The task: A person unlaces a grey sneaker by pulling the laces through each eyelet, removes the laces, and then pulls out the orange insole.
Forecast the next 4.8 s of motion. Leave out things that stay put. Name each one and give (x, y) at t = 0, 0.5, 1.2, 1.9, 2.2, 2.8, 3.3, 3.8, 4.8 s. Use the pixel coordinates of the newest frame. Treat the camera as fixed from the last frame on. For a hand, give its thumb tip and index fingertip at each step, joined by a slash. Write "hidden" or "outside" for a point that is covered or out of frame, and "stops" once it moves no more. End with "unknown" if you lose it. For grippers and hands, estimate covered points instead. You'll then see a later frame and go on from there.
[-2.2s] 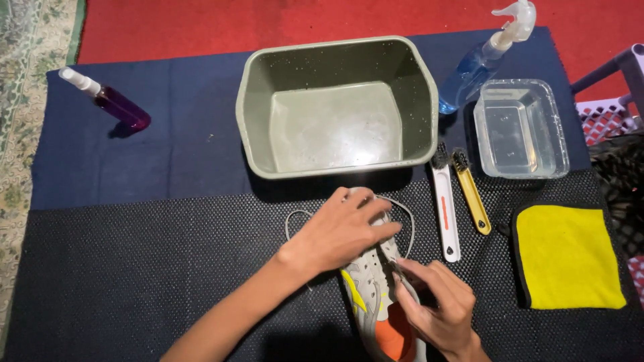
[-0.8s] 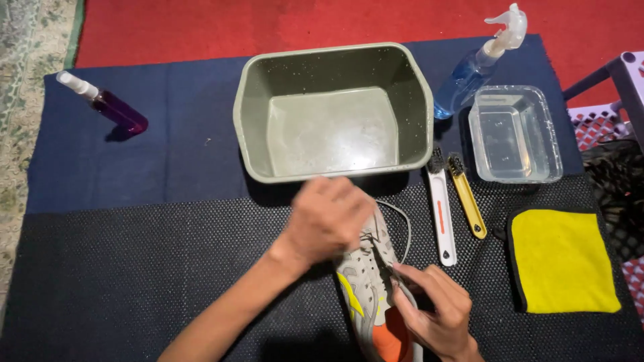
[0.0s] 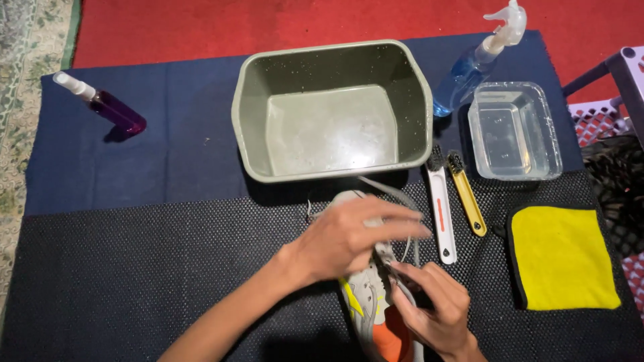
grey sneaker: (373, 285) (370, 285) (371, 286) (371, 286) (365, 291) (372, 284) (370, 284) (385, 274) (382, 275)
grey shoelace: (387, 216) (355, 233) (363, 235) (362, 233) (357, 228) (347, 232) (346, 229) (354, 232) (333, 242)
left hand: (367, 231)/(422, 232) (354, 248)/(345, 236) (369, 266)/(358, 267) (336, 249)/(354, 252) (363, 240)/(343, 251) (306, 219)/(331, 207) (334, 220)/(313, 228) (349, 253)/(325, 217) (292, 283)/(307, 269)
right hand: (393, 277)/(395, 264) (392, 278)/(390, 265) (393, 278)/(391, 267) (394, 279)/(391, 271) (397, 281)/(393, 271) (405, 277)/(405, 267) (401, 281)/(403, 271) (424, 277)/(427, 269) (413, 272)/(421, 263)

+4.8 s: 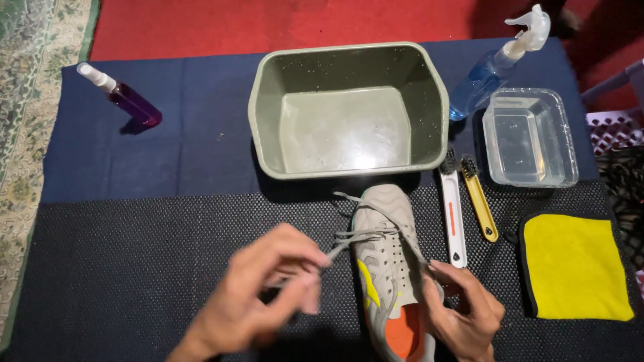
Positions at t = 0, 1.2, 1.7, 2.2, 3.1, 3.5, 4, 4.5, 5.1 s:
grey shoelace: (352, 238) (370, 225) (370, 233) (337, 223) (333, 232) (338, 231) (372, 229) (356, 237) (305, 229)
left hand: (311, 277)/(326, 264) (354, 244)/(366, 233) (356, 238)/(362, 237) (281, 202)/(288, 207) (275, 219)/(273, 218) (283, 212)/(275, 216) (356, 248)/(368, 230) (317, 246)/(333, 239) (366, 235)/(375, 230)
right hand: (425, 274)/(434, 265) (383, 277)/(364, 262) (388, 276)/(388, 260) (407, 280)/(404, 278) (408, 279)/(396, 266) (429, 273)/(410, 267) (422, 273)/(406, 265) (420, 277)/(402, 260) (423, 273)/(404, 258)

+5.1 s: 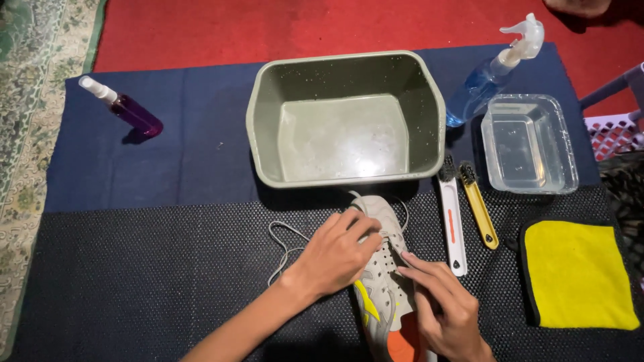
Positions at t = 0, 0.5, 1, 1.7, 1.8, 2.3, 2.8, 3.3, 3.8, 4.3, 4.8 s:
grey shoelace: (302, 239) (305, 237) (306, 237) (300, 232) (299, 233) (302, 235) (304, 240) (391, 232) (383, 236) (385, 231) (320, 213)
left hand: (362, 245)/(371, 239) (372, 239)/(392, 222) (376, 235)/(378, 231) (382, 252)/(384, 236) (373, 240)/(390, 229) (388, 240)/(400, 233) (397, 246)/(408, 235) (394, 220)/(416, 204) (388, 183)/(390, 182) (369, 179)/(381, 178) (395, 225)/(393, 230)
right hand: (420, 284)/(400, 268) (417, 285)/(401, 272) (417, 286)/(402, 272) (415, 285)/(400, 272) (414, 287)/(400, 273) (414, 289)/(400, 278) stops

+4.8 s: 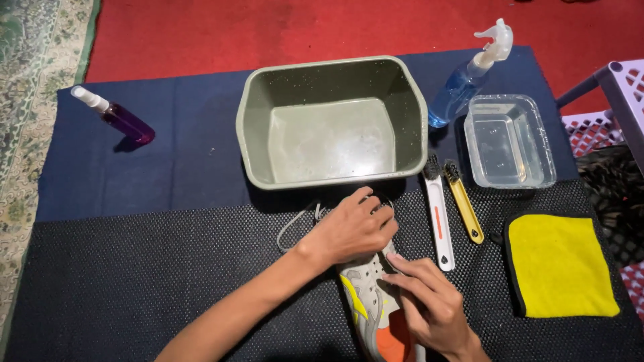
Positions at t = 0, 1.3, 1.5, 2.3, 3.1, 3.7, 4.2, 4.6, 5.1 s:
grey shoelace: (310, 213) (372, 229) (391, 230) (405, 228) (391, 224) (328, 238) (267, 249) (281, 240) (300, 255)
left hand: (382, 222)/(380, 228) (445, 296)/(471, 289) (425, 285)/(431, 280) (388, 242)/(406, 234) (341, 245)/(353, 236) (241, 192)/(249, 189) (107, 210)/(113, 213) (326, 258)/(330, 241) (276, 269)/(288, 270)
right hand: (402, 284)/(387, 275) (392, 303)/(389, 264) (392, 291)/(388, 250) (395, 288)/(388, 260) (400, 288)/(382, 257) (399, 286)/(381, 255) (401, 285)/(382, 253) (398, 287)/(379, 255) (404, 282)/(389, 254)

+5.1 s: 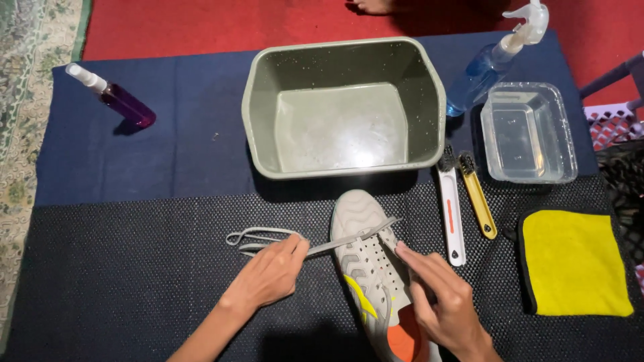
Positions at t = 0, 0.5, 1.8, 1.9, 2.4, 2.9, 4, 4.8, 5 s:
grey sneaker: (377, 282) (399, 273) (382, 278) (383, 278) (384, 279) (379, 281) stops
grey shoelace: (307, 246) (270, 239) (259, 240) (261, 238) (248, 239) (237, 239) (261, 243) (338, 237) (337, 229)
left hand: (282, 260)/(294, 261) (217, 263)/(224, 250) (263, 260)/(257, 267) (275, 259)/(276, 251) (342, 246)/(341, 245) (314, 234)/(313, 232) (359, 271)/(349, 252) (204, 262)/(208, 267) (182, 256)/(185, 265)
right hand: (415, 277)/(402, 249) (439, 271)/(428, 240) (423, 276)/(410, 245) (418, 279)/(406, 246) (380, 276)/(361, 263) (385, 283)/(360, 261) (357, 288)/(351, 256) (495, 203)/(497, 198) (501, 202)/(501, 196)

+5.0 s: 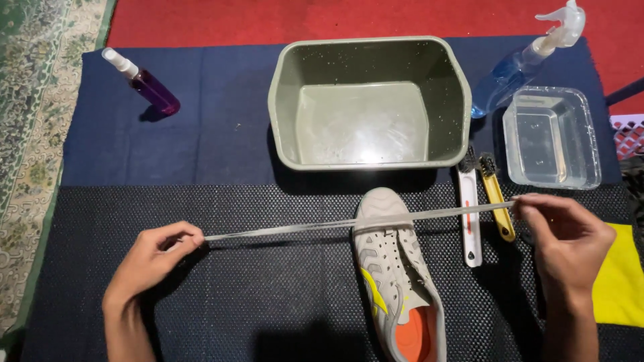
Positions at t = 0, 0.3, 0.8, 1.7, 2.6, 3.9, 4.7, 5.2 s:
grey sneaker: (396, 278) (396, 278) (396, 278) (390, 274) (393, 272) (391, 275) (402, 259) (391, 240)
grey shoelace: (357, 222) (353, 224) (344, 245) (270, 239) (284, 253) (135, 230) stops
left hand: (202, 241)/(204, 250) (212, 239)/(215, 243) (354, 283)/(369, 270) (242, 264)/(240, 255) (267, 274)/(272, 259) (156, 257)/(118, 220) (369, 282)/(383, 251) (366, 257)/(368, 258)
right hand: (522, 204)/(524, 198) (508, 213)/(505, 206) (368, 311)/(362, 291) (377, 228)/(365, 207) (454, 259)/(446, 244) (405, 299)/(368, 270) (439, 231)/(430, 212) (406, 293)/(393, 275)

